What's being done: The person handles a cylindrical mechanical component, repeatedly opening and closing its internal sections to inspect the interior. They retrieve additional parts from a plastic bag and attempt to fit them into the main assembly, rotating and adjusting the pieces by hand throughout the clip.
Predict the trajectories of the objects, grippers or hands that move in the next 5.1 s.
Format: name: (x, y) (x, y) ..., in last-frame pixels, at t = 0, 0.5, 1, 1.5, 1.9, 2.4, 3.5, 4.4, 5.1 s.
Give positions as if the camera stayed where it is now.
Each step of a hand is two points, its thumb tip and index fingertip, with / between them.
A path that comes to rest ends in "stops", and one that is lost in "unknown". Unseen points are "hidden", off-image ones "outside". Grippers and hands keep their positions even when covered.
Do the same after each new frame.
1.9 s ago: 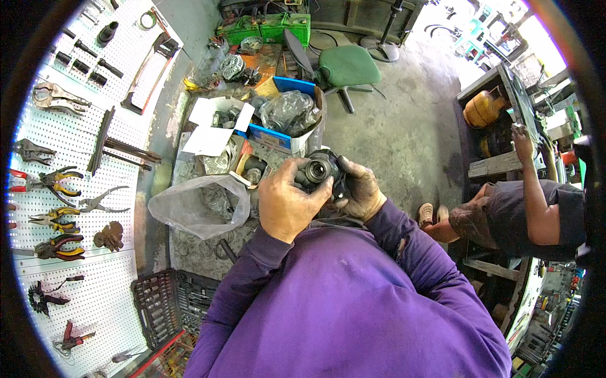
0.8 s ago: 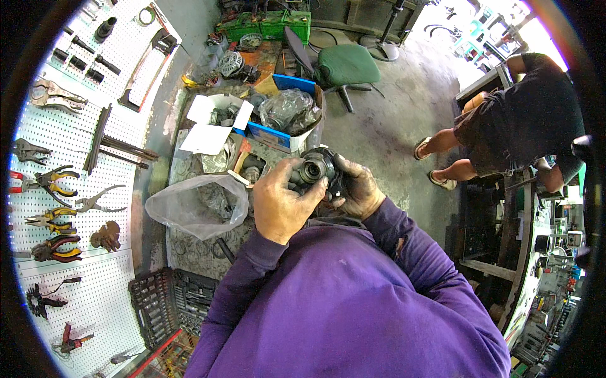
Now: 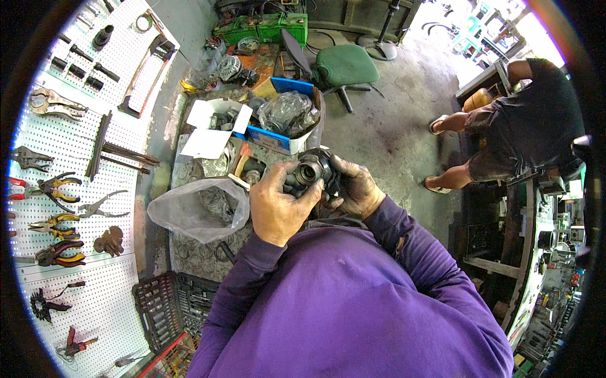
left hand: (319, 183)/(299, 168) (316, 183)/(298, 169) (310, 186)/(294, 164) (307, 188)/(299, 166) (309, 187)/(300, 166) (312, 190)/(301, 163) (293, 192)/(289, 157) (279, 187)/(289, 159) (302, 192)/(288, 165)
right hand: (337, 156)/(312, 159) (332, 157)/(312, 159) (316, 172)/(311, 151) (318, 182)/(314, 146) (319, 184)/(314, 149) (322, 202)/(320, 136) (323, 190)/(325, 141) (317, 194)/(318, 160) (336, 168)/(326, 165)

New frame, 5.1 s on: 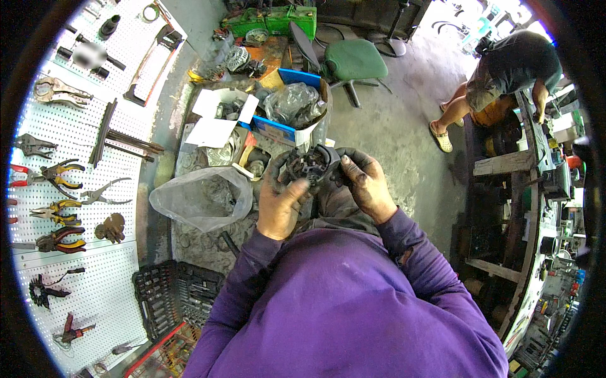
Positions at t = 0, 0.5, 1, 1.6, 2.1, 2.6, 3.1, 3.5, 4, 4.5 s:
black cylindrical motor assembly: (311, 166) (322, 177) (327, 180) (319, 177) (321, 176) (318, 177) (295, 184) (292, 184) (295, 177) (295, 173)
left hand: (305, 182)/(292, 154) (330, 200)/(306, 160) (335, 201)/(316, 162) (331, 195)/(308, 158) (332, 200)/(304, 157) (329, 199)/(302, 160) (308, 199)/(273, 173) (308, 199)/(270, 174) (311, 194)/(276, 172) (310, 188)/(282, 166)
right hand: (341, 159)/(331, 155) (345, 161)/(333, 152) (348, 163)/(336, 153) (339, 159)/(323, 157) (346, 158)/(331, 149) (342, 158)/(328, 149) (316, 158)/(298, 165) (310, 159)/(292, 169) (313, 153)/(299, 158) (313, 152)/(300, 153)

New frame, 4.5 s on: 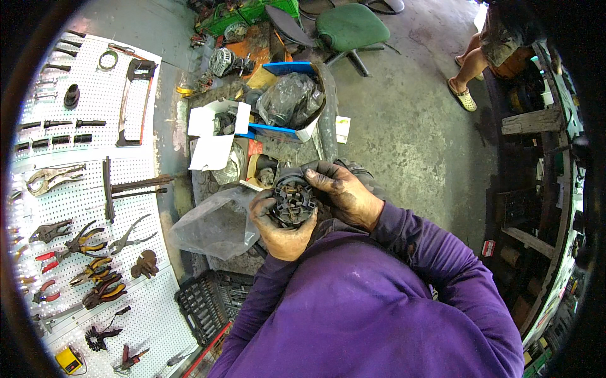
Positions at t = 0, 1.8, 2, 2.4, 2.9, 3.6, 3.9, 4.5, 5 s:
left hand: (313, 207)/(274, 199) (310, 211)/(269, 192) (309, 213)/(270, 196) (310, 207)/(274, 190) (309, 199)/(270, 187) (310, 206)/(271, 189) (310, 210)/(269, 191) (313, 218)/(265, 193) (317, 219)/(256, 188)
right hand: (307, 173)/(296, 172) (306, 172)/(295, 174) (307, 174)/(296, 176) (308, 169)/(295, 173) (312, 182)/(299, 179) (308, 191)/(292, 171) (311, 194)/(294, 177) (307, 185)/(295, 183) (307, 183)/(296, 182)

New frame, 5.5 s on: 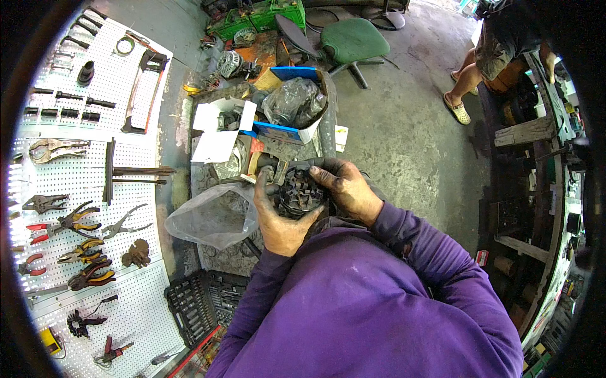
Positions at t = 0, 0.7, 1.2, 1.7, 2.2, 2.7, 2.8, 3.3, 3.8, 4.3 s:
left hand: (322, 209)/(260, 172) (320, 206)/(272, 173) (315, 206)/(275, 177) (310, 216)/(276, 176) (321, 222)/(277, 172) (314, 219)/(265, 172) (312, 217)/(265, 172) (306, 214)/(262, 176) stops
right hand: (311, 169)/(302, 172) (308, 171)/(301, 171) (314, 167)/(304, 166) (325, 203)/(304, 167) (330, 209)/(309, 173) (318, 203)/(309, 171) (312, 197)/(309, 171) (304, 187)/(307, 165) (309, 196)/(304, 163) (318, 198)/(304, 163)

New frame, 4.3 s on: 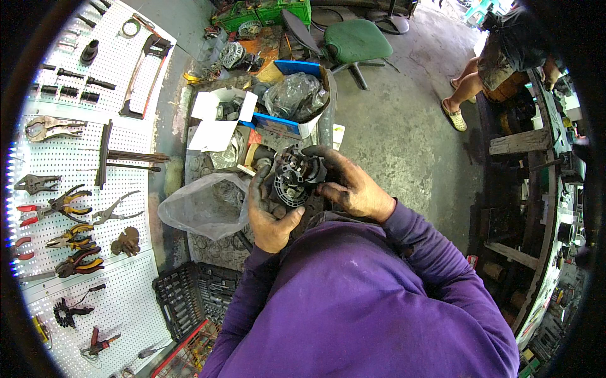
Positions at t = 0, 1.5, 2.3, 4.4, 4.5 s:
black cylindrical motor assembly: (296, 175) (284, 167) (263, 157) (318, 169) (318, 169)
left hand: (303, 208)/(267, 165) (288, 192)/(266, 155) (222, 208)/(198, 182) (289, 218)/(282, 214) (290, 218)/(283, 215)
right hand: (319, 190)/(307, 154) (306, 185)/(284, 149) (273, 187)/(256, 148) (333, 173)/(312, 175) (333, 174)/(313, 175)

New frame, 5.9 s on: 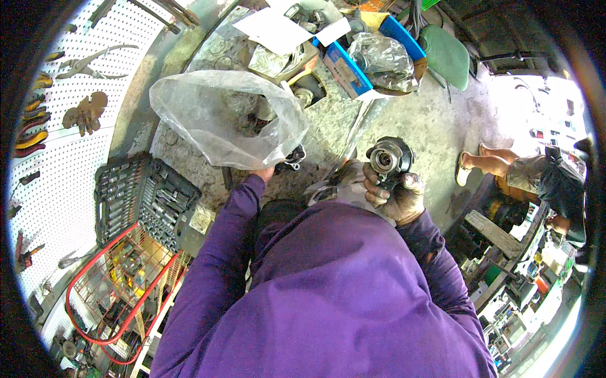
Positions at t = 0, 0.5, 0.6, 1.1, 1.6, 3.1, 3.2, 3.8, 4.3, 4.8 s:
black cylindrical motor assembly: (389, 160) (400, 161) (400, 161) (403, 166) (419, 174) (412, 168) stops
silver flanged metal housing: (292, 157) (296, 157) (295, 158) (312, 155) (342, 164) (359, 166) stops
left hand: (280, 160)/(278, 153) (289, 162)/(290, 159) (291, 165)/(290, 160) (300, 162)/(297, 142) (331, 187)/(328, 132) (354, 194)/(343, 130) (353, 197)/(341, 130) (350, 195)/(342, 130) stops
right hand: (408, 180)/(375, 156) (421, 181)/(378, 150) (422, 183)/(379, 152) (417, 192)/(389, 162) (430, 206)/(403, 163) (428, 196)/(399, 155) (428, 196)/(399, 156) (426, 203)/(399, 159) stops

